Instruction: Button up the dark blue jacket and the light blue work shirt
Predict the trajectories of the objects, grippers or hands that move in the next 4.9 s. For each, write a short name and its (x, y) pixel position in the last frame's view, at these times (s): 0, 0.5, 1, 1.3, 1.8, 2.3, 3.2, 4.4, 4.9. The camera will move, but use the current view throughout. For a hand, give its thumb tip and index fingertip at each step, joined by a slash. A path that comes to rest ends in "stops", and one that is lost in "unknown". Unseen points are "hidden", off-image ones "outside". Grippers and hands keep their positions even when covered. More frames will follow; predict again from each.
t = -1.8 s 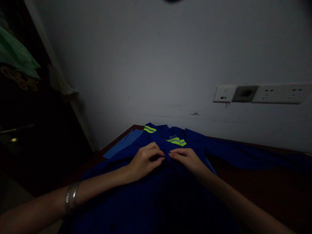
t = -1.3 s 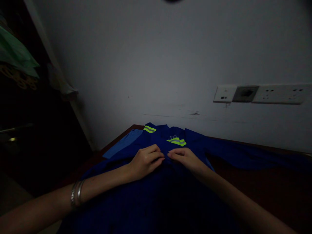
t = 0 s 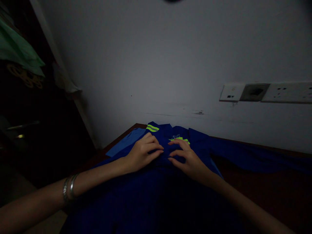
dark blue jacket with reflective stripes: (158, 185) (158, 186) (160, 186) (159, 187) (159, 190) (156, 196) (155, 194) (161, 179) (160, 174)
left hand: (162, 152)/(164, 150) (166, 157)/(167, 158) (166, 158)/(167, 160) (163, 159)/(166, 159) (163, 159)/(166, 161) (162, 160)/(163, 162) (159, 164)/(158, 162) (101, 118)/(99, 120) (115, 127)/(112, 129)
right hand: (171, 159)/(169, 159) (171, 158)/(169, 159) (173, 160)/(170, 161) (173, 161)/(171, 161) (172, 161)/(172, 163) (169, 160)/(168, 162) (166, 161)/(165, 162) (272, 169)/(262, 163) unknown

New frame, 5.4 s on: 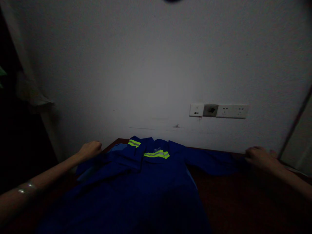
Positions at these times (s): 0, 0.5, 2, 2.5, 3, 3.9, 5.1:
dark blue jacket with reflective stripes: (144, 190) (144, 192) (141, 202) (141, 191) (143, 189) (139, 181) (136, 172)
left hand: (101, 148)/(99, 151) (132, 156)/(131, 157) (153, 167)/(151, 175) (150, 198)/(150, 202) (143, 159)/(144, 162) (135, 149)/(136, 151) (129, 96)/(135, 105)
right hand: (246, 157)/(249, 160) (182, 146)/(187, 148) (162, 167)/(159, 169) (187, 147)/(186, 147) (178, 138)/(176, 139) (151, 139)/(149, 140) (152, 95)/(141, 98)

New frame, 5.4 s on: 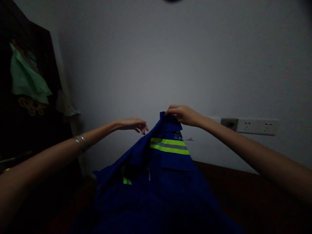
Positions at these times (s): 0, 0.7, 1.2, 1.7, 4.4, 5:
dark blue jacket with reflective stripes: (154, 189) (159, 180) (155, 185) (155, 190) (168, 150) (118, 146)
left hand: (147, 124)/(147, 131) (163, 144)/(158, 145) (145, 110)/(146, 110) (153, 104)/(152, 106) (156, 92)/(154, 91) (116, 75)/(109, 68)
right hand: (174, 116)/(165, 117) (173, 118)/(167, 120) (173, 118)/(167, 112) (149, 115)/(153, 111) (175, 51)/(176, 58) (147, 193)/(146, 160)

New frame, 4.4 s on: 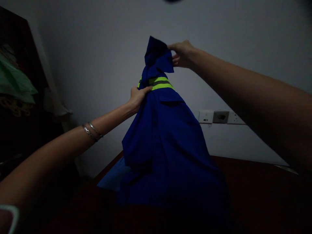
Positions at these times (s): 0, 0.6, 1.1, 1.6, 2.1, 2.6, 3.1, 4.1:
dark blue jacket with reflective stripes: (166, 143) (116, 143) (74, 164) (87, 196) (109, 189) (116, 187) (110, 202) (110, 202)
light blue work shirt: (115, 177) (115, 177) (115, 177) (115, 177) (115, 177) (115, 177) (181, 183) (202, 196)
left hand: (153, 87)/(150, 87) (110, 70)/(102, 63) (90, 79)/(81, 67) (106, 118)/(105, 112) (125, 134)/(124, 129) (137, 159)/(134, 153) (145, 177)/(146, 175) (150, 163)/(150, 162)
right hand: (170, 46)/(171, 52) (147, 183)/(145, 154) outside/(103, 213) (172, 196)/(168, 181) (193, 210)/(185, 190) unknown

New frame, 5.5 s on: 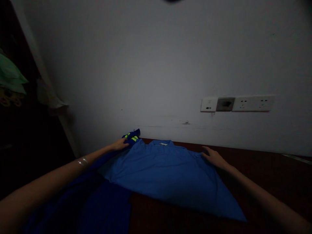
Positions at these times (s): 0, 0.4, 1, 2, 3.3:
light blue work shirt: (168, 174) (168, 174) (166, 171) (158, 204) (155, 179)
left hand: (128, 146)/(129, 144) (139, 143)/(137, 141) unknown
right hand: (202, 153)/(202, 147) (202, 154)/(199, 146) (209, 151)/(202, 144) (198, 162)/(195, 161) (203, 108)/(204, 106)

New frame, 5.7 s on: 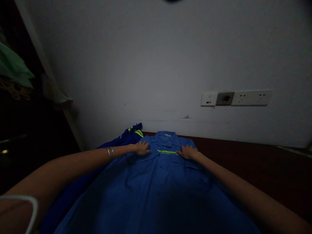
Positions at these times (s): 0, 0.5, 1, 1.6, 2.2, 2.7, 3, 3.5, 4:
light blue work shirt: (160, 187) (160, 187) (160, 187) (162, 181) (161, 179) stops

